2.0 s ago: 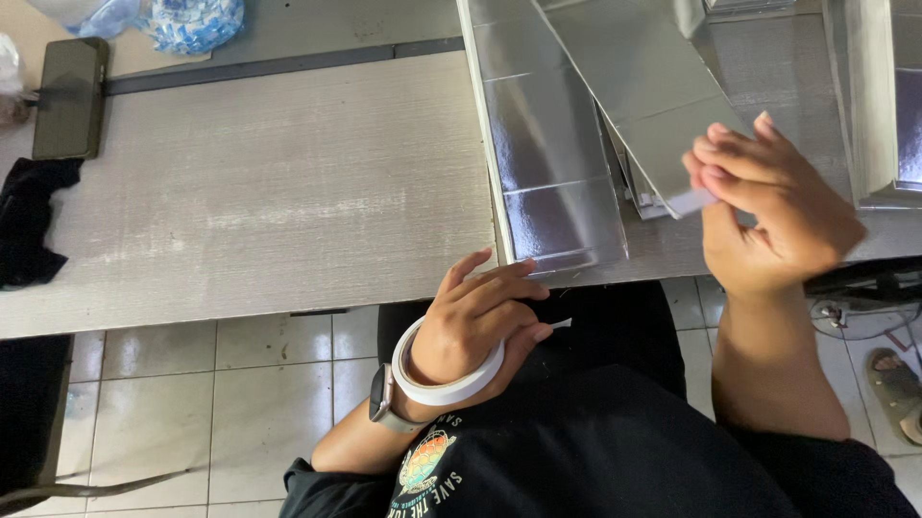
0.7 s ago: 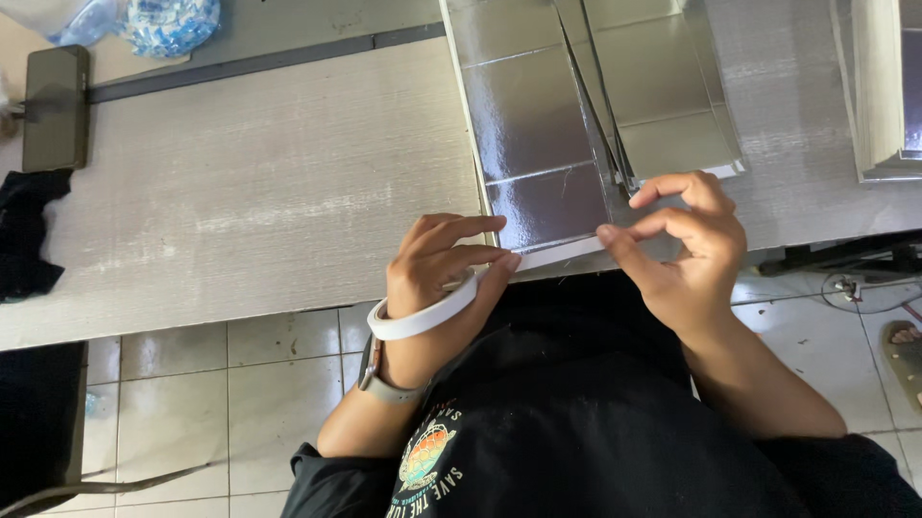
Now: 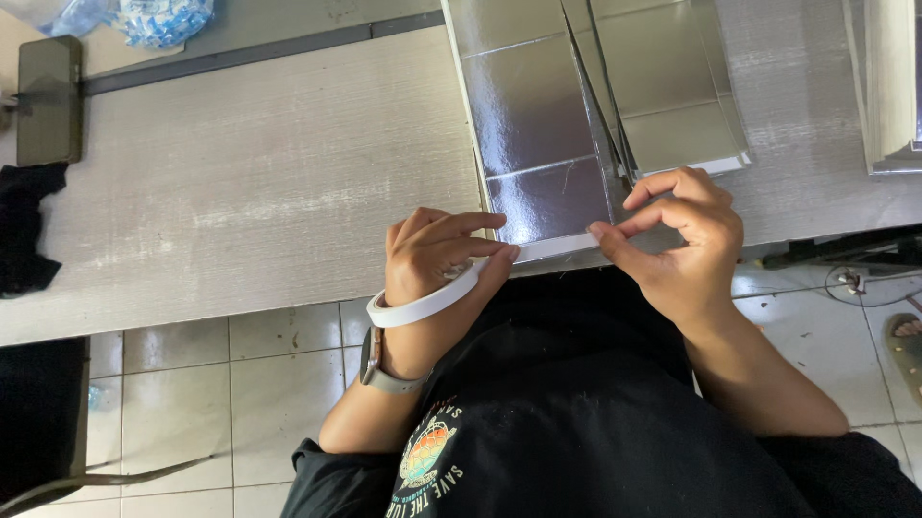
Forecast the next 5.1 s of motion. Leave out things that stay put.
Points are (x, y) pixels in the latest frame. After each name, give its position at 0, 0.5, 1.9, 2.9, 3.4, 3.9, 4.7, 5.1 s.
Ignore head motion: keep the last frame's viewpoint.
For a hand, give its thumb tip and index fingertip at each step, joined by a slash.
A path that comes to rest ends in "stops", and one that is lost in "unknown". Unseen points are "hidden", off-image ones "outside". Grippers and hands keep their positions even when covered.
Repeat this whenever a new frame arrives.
white tape roll: (424, 292) (429, 297) (398, 289) (409, 362) (422, 349) (460, 348) (422, 291) (422, 290)
silver foil card sheet: (530, 105) (530, 105) (530, 105) (526, 106) (669, 30) (662, 67) stops
left hand: (512, 247)/(509, 254) (515, 248)/(507, 258) (474, 254)/(468, 262) (510, 319)/(498, 325) (526, 316)/(509, 314) (581, 328)/(559, 299) (506, 247)/(510, 251) (507, 250)/(508, 254)
right hand: (589, 217)/(619, 235) (604, 229)/(678, 227) (511, 238)/(473, 176) (557, 255)/(535, 203) (704, 108)/(696, 142) (601, 312)/(612, 292) (597, 215)/(623, 233) (590, 222)/(620, 233)

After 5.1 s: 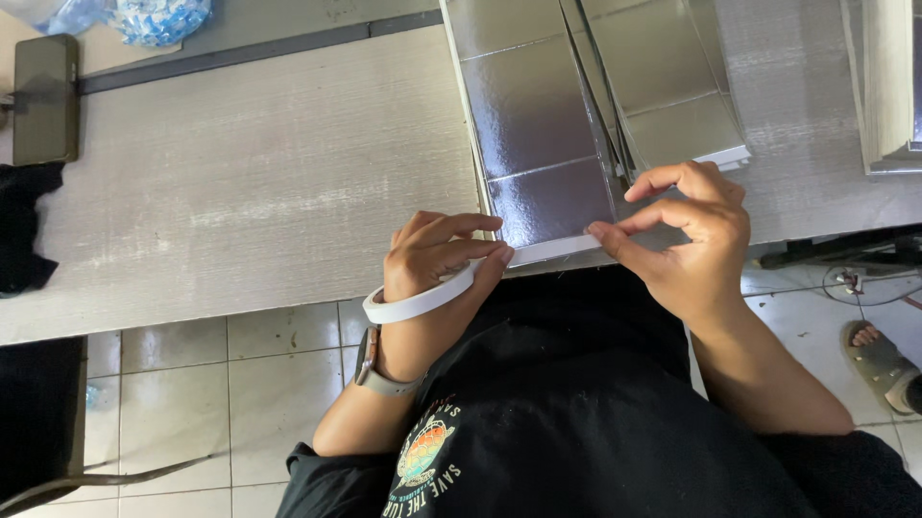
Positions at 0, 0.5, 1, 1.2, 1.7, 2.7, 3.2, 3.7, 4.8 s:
white tape roll: (419, 289) (420, 290) (422, 295) (424, 297) (414, 292) (413, 365) (430, 351) stops
silver foil card sheet: (529, 108) (529, 108) (529, 108) (529, 108) (529, 108) (524, 106) (622, 54) (670, 63) (670, 63)
silver foil card sheet: hidden hidden hidden hidden hidden hidden (530, 117) (530, 117) (587, 77)
left hand: (505, 249)/(506, 253) (506, 248)/(505, 255) (508, 250)/(505, 259) (508, 249)/(503, 259) (497, 257)/(487, 248) (515, 319)/(498, 325) (525, 304)/(511, 315) stops
right hand: (588, 221)/(617, 232) (588, 220)/(616, 233) (613, 215)/(695, 223) (587, 216)/(631, 171) (505, 248)/(461, 195) (558, 272)/(543, 201) (666, 129)/(702, 143) (677, 168)/(665, 146) (632, 209)/(668, 120)

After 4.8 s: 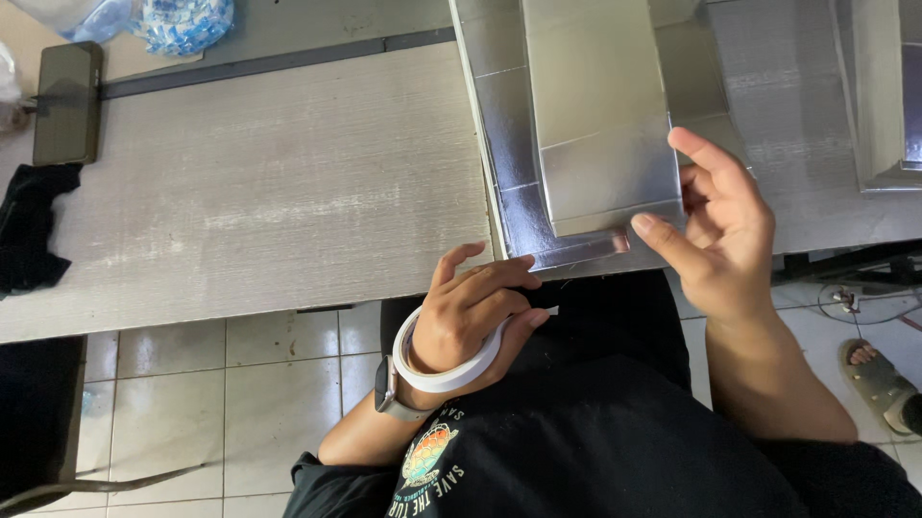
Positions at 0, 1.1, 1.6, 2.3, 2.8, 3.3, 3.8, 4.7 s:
white tape roll: (447, 348) (459, 347) (469, 347) (463, 337) (438, 284) stops
silver foil card sheet: (598, 94) (542, 105) stops
left hand: (542, 308)/(525, 317) (571, 331)/(550, 311) (587, 327)/(561, 302) (579, 341)/(563, 283) (526, 238)/(521, 242) (524, 235)/(520, 239) (523, 237)/(519, 241) (518, 254)/(519, 246)
right hand: (639, 219)/(673, 136) (590, 319)/(600, 306) (583, 299)/(594, 282) (598, 305)/(606, 301) (607, 203)/(629, 225) (600, 210)/(621, 230) (596, 213)/(619, 230) (556, 226)/(543, 163)

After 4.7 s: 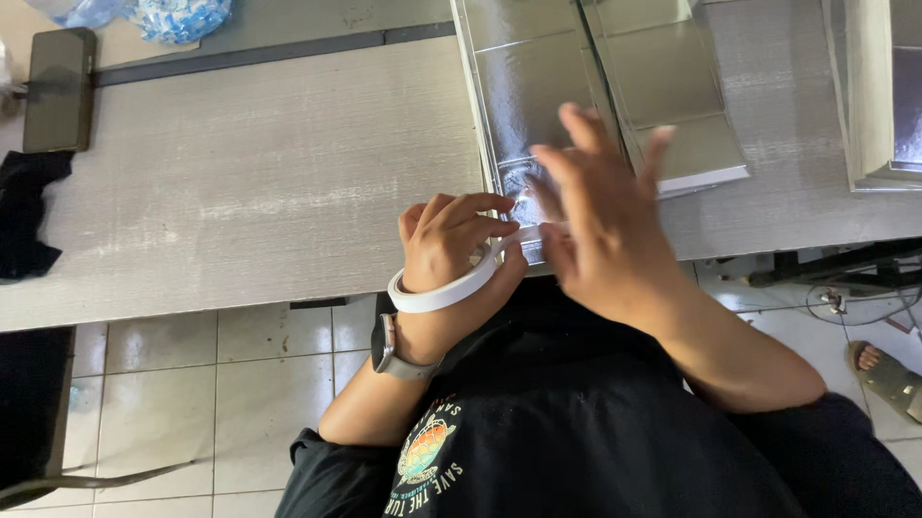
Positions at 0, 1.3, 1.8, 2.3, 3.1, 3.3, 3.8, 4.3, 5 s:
white tape roll: (444, 276) (411, 355) (424, 323) (439, 321) (470, 341) (463, 337) (440, 303) (425, 282) (425, 281)
silver foil card sheet: (540, 98) (602, 98) (673, 79) stops
left hand: (517, 246)/(518, 238) (497, 295)/(484, 310) (531, 274)/(493, 257) (519, 259)/(504, 243) (589, 327)/(564, 298) (581, 324)/(554, 288) (542, 307)/(498, 199) (508, 240)/(507, 247) (509, 243)/(508, 252)
right hand: (555, 219)/(544, 155) (649, 212)/(642, 219) (665, 196)/(658, 162) (599, 243)/(618, 204) (605, 305)/(612, 296) (604, 317)/(637, 276) (639, 254)/(643, 250) (599, 217)/(618, 224) (593, 220)/(617, 228)

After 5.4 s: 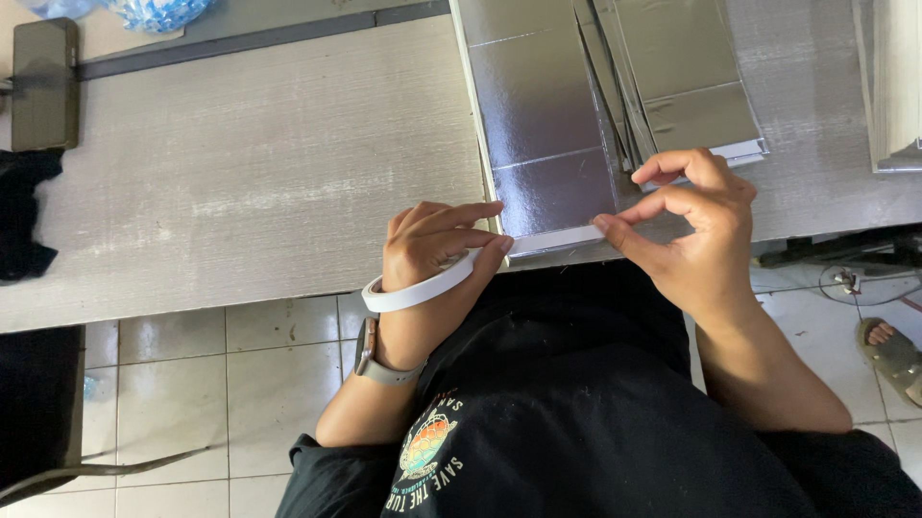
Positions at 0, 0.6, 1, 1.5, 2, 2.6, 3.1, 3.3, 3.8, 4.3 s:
white tape roll: (419, 279) (418, 280) (420, 281) (413, 303) (348, 370) (406, 343) (407, 336) (417, 342) (420, 343) (424, 329)
silver foil card sheet: (536, 98) (536, 98) (536, 98) (536, 98) (536, 98) (540, 77) (670, 54) (688, 60) stops
silver foil card sheet: hidden hidden hidden hidden hidden hidden (533, 104) (533, 104) (602, 98) (571, 76)
left hand: (507, 237)/(504, 250) (507, 237)/(502, 250) (508, 236)/(500, 249) (487, 247)/(477, 258) (418, 269)/(416, 284) (503, 289)/(495, 296) (511, 285)/(496, 287) (522, 293)/(508, 295) (523, 294)/(502, 298) (521, 278)/(509, 274)
right hand: (594, 212)/(619, 219) (620, 211)/(666, 184) (541, 223)/(539, 161) (513, 228)/(486, 171) (519, 226)/(486, 170) (624, 172)/(615, 175) (740, 178)/(688, 156) (589, 220)/(599, 190) (659, 204)/(704, 151) (633, 215)/(676, 147)

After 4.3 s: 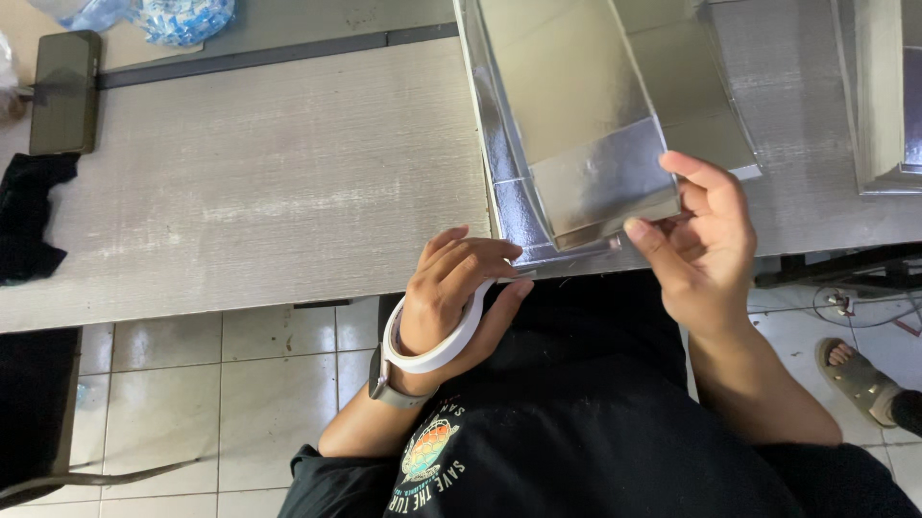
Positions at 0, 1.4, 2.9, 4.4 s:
white tape roll: (432, 328) (438, 292) (434, 282) (400, 360)
silver foil card sheet: (573, 94) (543, 109) stops
left hand: (525, 281)/(515, 276) (532, 255)/(512, 228) (512, 240)/(509, 249) (482, 282)/(469, 295)
right hand: (631, 223)/(671, 160) (620, 220)/(640, 229) (603, 226)/(683, 208) (533, 282)/(528, 198)

